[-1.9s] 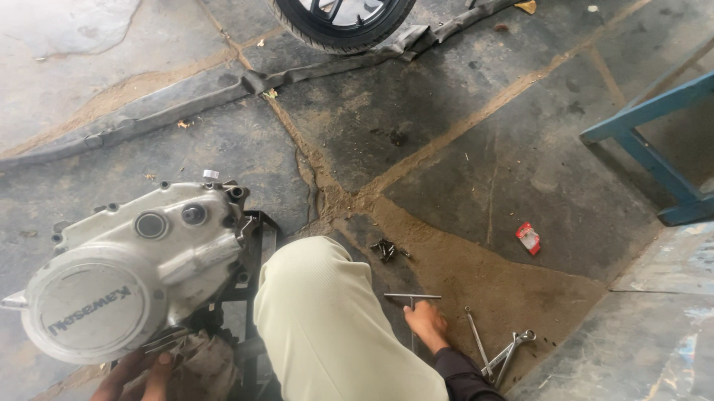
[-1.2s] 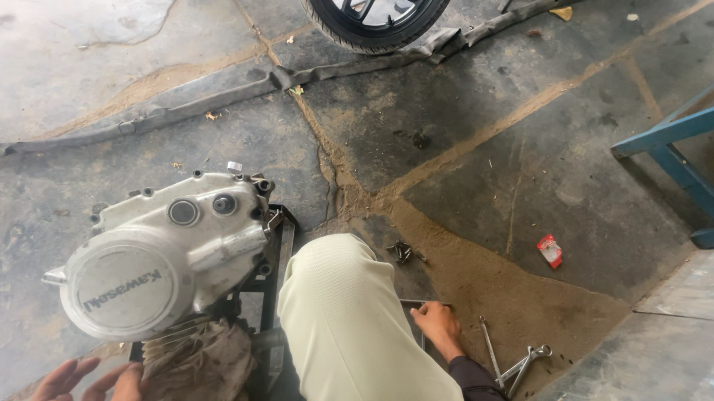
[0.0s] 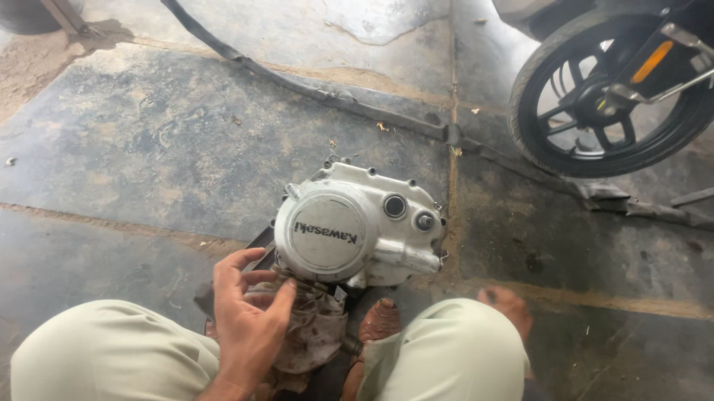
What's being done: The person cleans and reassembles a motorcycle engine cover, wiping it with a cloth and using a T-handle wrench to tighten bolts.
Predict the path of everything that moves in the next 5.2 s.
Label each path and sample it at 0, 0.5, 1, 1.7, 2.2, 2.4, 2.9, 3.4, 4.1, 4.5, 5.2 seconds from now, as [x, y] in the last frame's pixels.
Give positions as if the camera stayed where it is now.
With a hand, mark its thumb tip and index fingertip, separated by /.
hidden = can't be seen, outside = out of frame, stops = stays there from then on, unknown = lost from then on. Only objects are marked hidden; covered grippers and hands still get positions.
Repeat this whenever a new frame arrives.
left hand: [292, 283]/[262, 250] [306, 301]/[275, 265] [295, 299]/[269, 265] [300, 297]/[271, 266] [301, 300]/[279, 270] [301, 299]/[281, 271] [307, 306]/[296, 279] [312, 309]/[304, 288] [309, 315]/[302, 292] stops
right hand: [487, 292]/[492, 287] [396, 177]/[401, 171] [405, 181]/[409, 178] [393, 188]/[401, 184] [394, 192]/[407, 189] [393, 197]/[400, 186] [396, 196]/[407, 190] [395, 196]/[406, 188] [393, 195]/[405, 194] [392, 198]/[404, 192] [395, 197]/[397, 189]

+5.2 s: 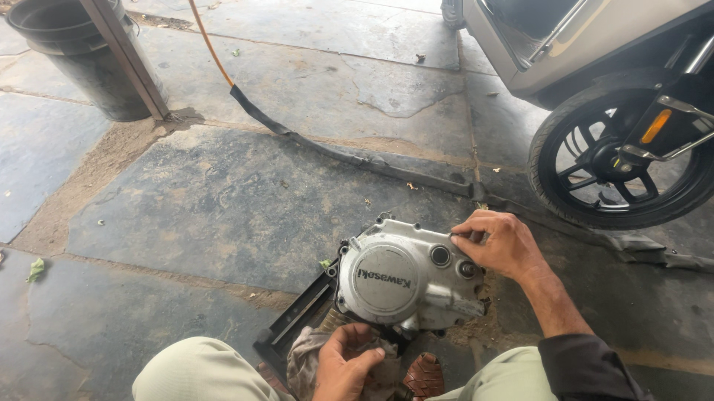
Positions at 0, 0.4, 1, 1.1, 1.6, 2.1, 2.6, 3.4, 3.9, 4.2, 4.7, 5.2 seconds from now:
steel T-handle wrench: hidden hidden hidden hidden hidden hidden hidden hidden outside outside outside [574, 198]
left hand: [378, 352]/[368, 331] [378, 352]/[368, 332] [380, 353]/[369, 332] [380, 353]/[370, 332] [380, 352]/[369, 332] [380, 350]/[368, 329] [381, 350]/[370, 327] [372, 347]/[358, 331] [330, 355]/[324, 324] [355, 371]/[351, 346] [463, 298]/[458, 289] [472, 241]/[475, 224]
right hand: [454, 240]/[455, 234] [453, 238]/[456, 237] [453, 239]/[462, 239] [453, 237]/[459, 237] [453, 237]/[465, 240] [456, 238]/[460, 234] [457, 237]/[469, 240] [586, 262]/[585, 257] outside outside outside [561, 198]/[563, 173]

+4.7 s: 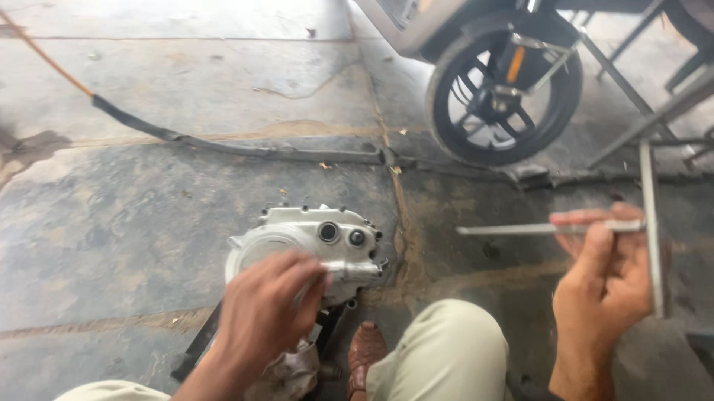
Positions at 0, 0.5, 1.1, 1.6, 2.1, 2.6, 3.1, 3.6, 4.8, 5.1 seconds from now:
steel T-handle wrench: [602, 227] [359, 159] [345, 182] [358, 164] [341, 168] [343, 184] [367, 191] [341, 206] [325, 215] [312, 205]
left hand: [325, 280]/[320, 272] [335, 219]/[338, 201] [344, 215]/[336, 221] [341, 218]/[333, 220] [336, 217]/[326, 221] [334, 216]/[322, 227] [337, 220]/[324, 228] [334, 218]/[322, 237] [327, 214]/[325, 218] [319, 235]/[312, 229]
right hand: [603, 227]/[608, 212] [350, 161]/[346, 135] [348, 195]/[328, 180] [343, 170]/[351, 160] [336, 185]/[324, 178] [318, 183]/[324, 184] [324, 162]/[347, 202] [364, 227]/[347, 221] [369, 230]/[324, 224] [308, 229]/[319, 220]

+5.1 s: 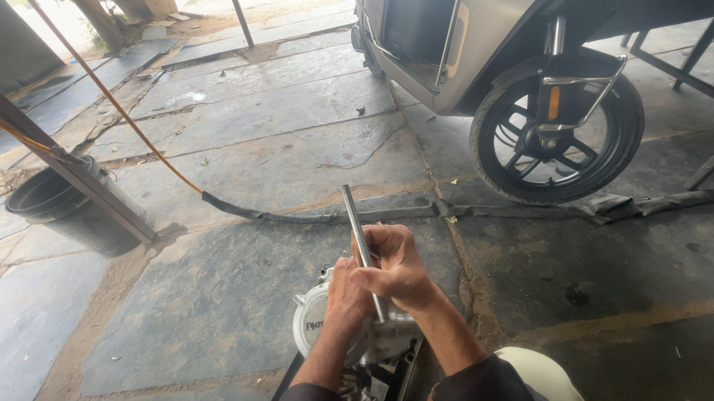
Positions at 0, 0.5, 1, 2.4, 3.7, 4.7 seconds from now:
steel T-handle wrench: [365, 255] [371, 253] [554, 226] [567, 334] [592, 301] [585, 300]
left hand: [379, 282]/[373, 277] [381, 269]/[372, 269] [402, 264]/[382, 252] [397, 266]/[386, 265] [390, 267]/[385, 263] [418, 299]/[410, 290]
right hand: [355, 276]/[366, 268] [359, 272]/[364, 266] [507, 203]/[514, 235] [651, 348]/[651, 353] [662, 332]/[668, 342] [656, 335]/[666, 354]

